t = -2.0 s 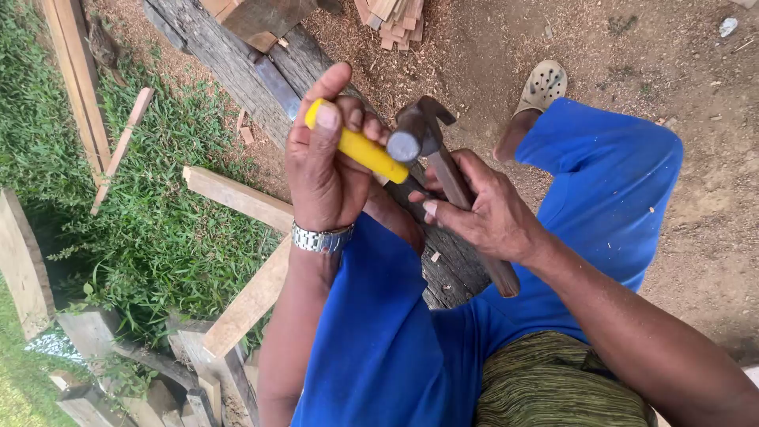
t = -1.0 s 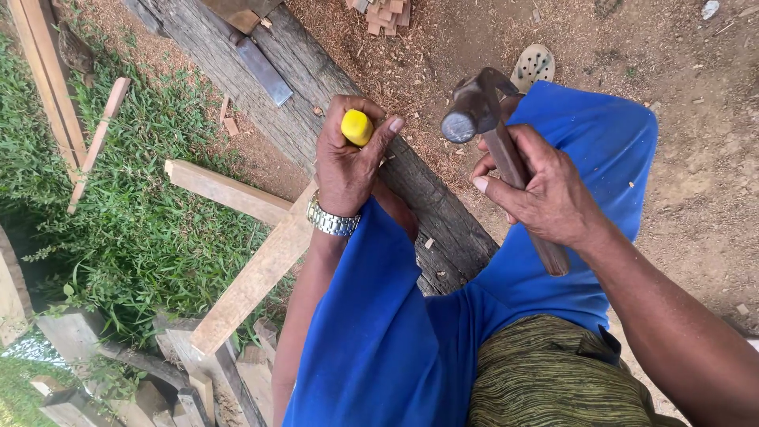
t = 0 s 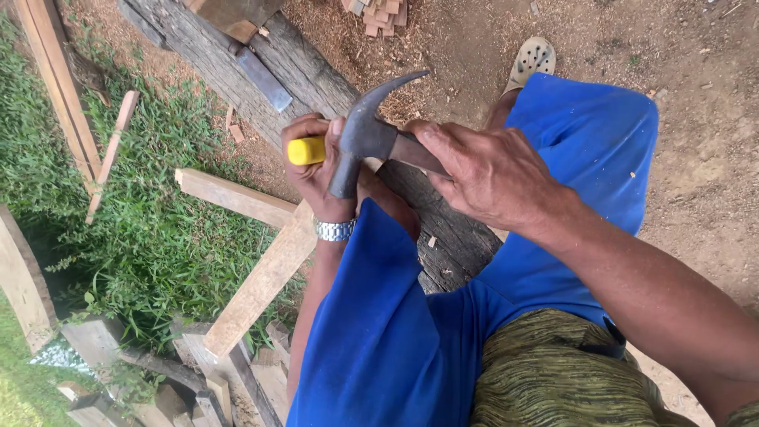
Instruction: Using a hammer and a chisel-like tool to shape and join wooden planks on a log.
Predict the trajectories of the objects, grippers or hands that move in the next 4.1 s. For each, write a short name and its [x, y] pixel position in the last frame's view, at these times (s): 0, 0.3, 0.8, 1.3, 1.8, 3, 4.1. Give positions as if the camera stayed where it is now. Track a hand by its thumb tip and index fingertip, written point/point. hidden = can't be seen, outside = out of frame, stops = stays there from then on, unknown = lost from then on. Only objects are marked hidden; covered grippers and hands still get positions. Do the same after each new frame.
claw hammer with wooden handle: [415, 151] [448, 134] [508, 96] [507, 74] [512, 68] [525, 60] [512, 135]
yellow-handled chisel: [313, 151] [332, 130] [392, 66] [421, 62] [421, 65] [395, 43] [472, 93]
pale wooden plank with tenon ends: [280, 261] [280, 261] [280, 261] [280, 261] [280, 261] [280, 261] [312, 217]
left hand: [344, 132]/[329, 128] [364, 117]/[351, 113] [417, 84]/[410, 43] [444, 77]/[425, 20] [433, 84]/[417, 33] [412, 70]/[391, 18] [244, 279]/[260, 306]
right hand: [431, 178]/[413, 128] [438, 158]/[439, 106] [475, 121]/[488, 73] [480, 94]/[491, 47] [493, 90]/[499, 52] [493, 76]/[506, 38] [487, 143]/[498, 133]

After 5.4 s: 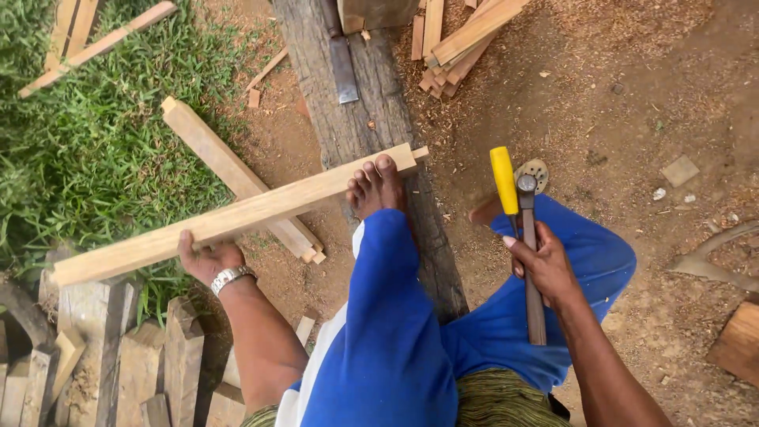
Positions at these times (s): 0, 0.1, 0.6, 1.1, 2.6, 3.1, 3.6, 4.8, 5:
claw hammer with wooden handle: [530, 243] [529, 237] [523, 231] [548, 250] [538, 209] [558, 256] [563, 260] [582, 247] [574, 253]
yellow-handled chisel: [508, 196] [507, 189] [499, 185] [525, 201] [504, 132] [470, 146] [503, 135] [557, 144] [537, 147]
pale wooden plank with tenon ends: [243, 216] [251, 215] [280, 210] [255, 218] [304, 272] stops
left hand: [189, 231]/[177, 243] [190, 239]/[190, 228] [185, 242]/[196, 222] [167, 257]/[181, 237] [513, 106]/[517, 82] [505, 157]/[487, 153] [531, 153]/[517, 143] [577, 160]/[553, 157] [556, 160]/[538, 158]
right hand: [506, 239]/[514, 231] [503, 236]/[512, 227] [499, 235]/[506, 221] [522, 245]/[531, 237] [509, 214]/[526, 183] [533, 253]/[547, 229] [543, 255]/[553, 227] [568, 245]/[575, 221] [556, 251]/[566, 228]

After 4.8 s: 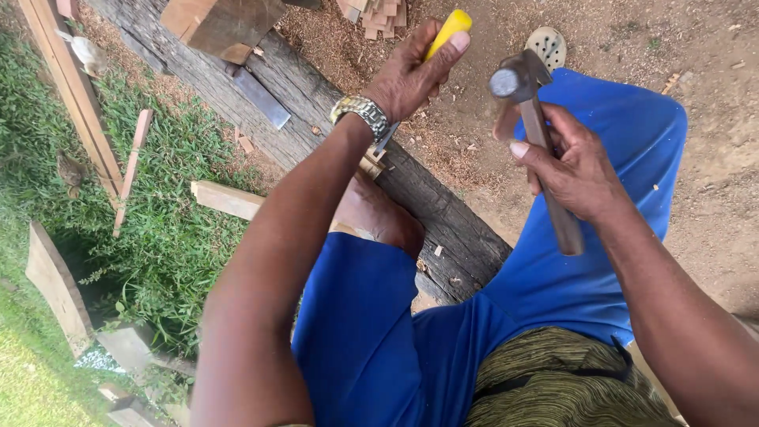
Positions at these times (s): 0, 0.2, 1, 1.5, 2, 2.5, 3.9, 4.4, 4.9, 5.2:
claw hammer with wooden handle: [538, 140] [544, 147] [602, 51] [548, 79] [557, 69] [574, 47] [543, 58] [495, 84] [567, 53] [527, 68]
yellow-handled chisel: [440, 45] [440, 54] [438, 61] [439, 65] [426, 53] [427, 56] [416, 51] [411, 64] [431, 66] [433, 67]
left hand: [466, 49]/[454, 58] [463, 56]/[455, 61] [461, 66]/[457, 51] [465, 72]/[457, 66] [458, 55]/[453, 42] [457, 61]/[447, 38] [445, 56]/[438, 37] [441, 64]/[436, 33] [459, 76]/[450, 56] [460, 78]/[452, 58]
right hand: [517, 150]/[520, 112] [517, 159]/[523, 123] [571, 63]/[580, 48] [521, 101]/[528, 39] [526, 86]/[534, 40] [541, 53]/[548, 51] [515, 72]/[526, 56] [485, 92]/[488, 44] [537, 66]/[549, 51] [506, 91]/[514, 65]

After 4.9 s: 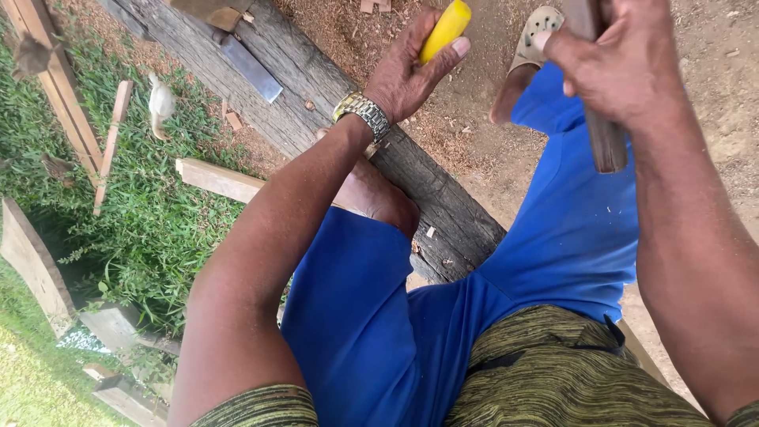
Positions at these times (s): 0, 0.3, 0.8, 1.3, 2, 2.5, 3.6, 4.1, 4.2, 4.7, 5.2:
claw hammer with wooden handle: [585, 24] [540, 42] [587, 29] [621, 18] [513, 62] [461, 98] [389, 131] [422, 108] [420, 110] [398, 114] [414, 112]
yellow-handled chisel: [439, 39] [441, 41] [435, 43] [434, 37] [359, 40] [311, 84] [304, 116] [316, 98] [317, 100] [316, 106] [315, 112]
left hand: [468, 49]/[459, 30] [469, 51]/[460, 32] [463, 53]/[453, 41] [462, 46]/[454, 21] [393, 51]/[386, 31] [356, 77]/[339, 86] [345, 108]/[333, 92] [358, 97]/[332, 96] [361, 100]/[341, 95] [375, 113]/[367, 94] [354, 103]/[339, 102]
right hand: [552, 38]/[565, 22] [517, 66]/[526, 39] [549, 42]/[566, 12] [574, 19]/[585, 25] [477, 92]/[506, 45] [429, 132]/[457, 84] [407, 149]/[403, 114] [423, 133]/[427, 94] [420, 135]/[423, 97] [414, 144]/[420, 104] [419, 139]/[423, 99]

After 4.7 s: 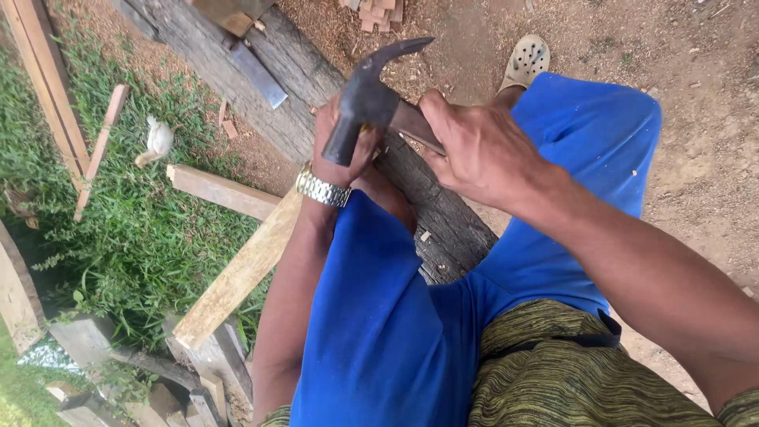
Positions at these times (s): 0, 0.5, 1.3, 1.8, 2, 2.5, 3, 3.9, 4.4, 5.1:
claw hammer with wooden handle: [415, 125] [437, 122] [406, 141] [439, 124] [439, 141] [421, 140] [449, 119] [430, 115] [390, 128] [424, 107]
yellow-handled chisel: [331, 114] [329, 120] [322, 127] [337, 124] [332, 125] [317, 130] [326, 109] hidden hidden hidden
left hand: [385, 125]/[378, 107] [368, 114]/[353, 112] [375, 126]/[362, 115] [382, 123]/[372, 101] [373, 127]/[370, 117] [358, 118]/[343, 110] [367, 102]/[346, 101] [375, 105]/[364, 94] stops
right hand: [428, 154]/[438, 116] [439, 148]/[448, 110] [425, 158]/[428, 124] [440, 151]/[449, 114] [425, 161]/[434, 118] [433, 161]/[439, 128] [446, 143]/[461, 110] [423, 139]/[434, 97] [401, 151]/[400, 108] [425, 137]/[437, 97]

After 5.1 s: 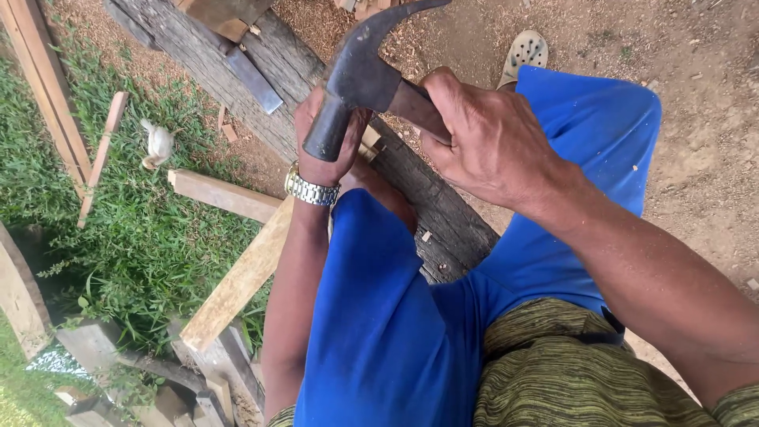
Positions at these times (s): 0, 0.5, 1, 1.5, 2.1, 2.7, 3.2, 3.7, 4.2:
claw hammer with wooden handle: [420, 109] [394, 127] [427, 124] [443, 122] [464, 104] [574, 124] [621, 172] [631, 149] [638, 126]
yellow-handled chisel: hidden hidden [294, 113] [332, 97] [321, 107] [524, 113] [582, 144] [589, 125] [601, 117]
pale wooden plank with tenon ends: [270, 247] [270, 247] [270, 247] [270, 247] [270, 247] [292, 218] [293, 223] [271, 181] [278, 208]
left hand: [366, 106]/[357, 96] [355, 115]/[345, 103] [337, 80]/[322, 85] [363, 83]/[350, 84] [289, 77]/[294, 89] [317, 222]/[279, 168] [316, 220]/[286, 183] [304, 197]/[240, 165] [307, 208]/[240, 172]
right hand: [421, 138]/[432, 99] [409, 153]/[413, 116] [424, 145]/[434, 114] [439, 141]/[449, 112] [436, 133]/[463, 105] [542, 151]/[569, 126] [590, 176]/[619, 172] [597, 159]/[625, 159] [610, 142]/[626, 132]

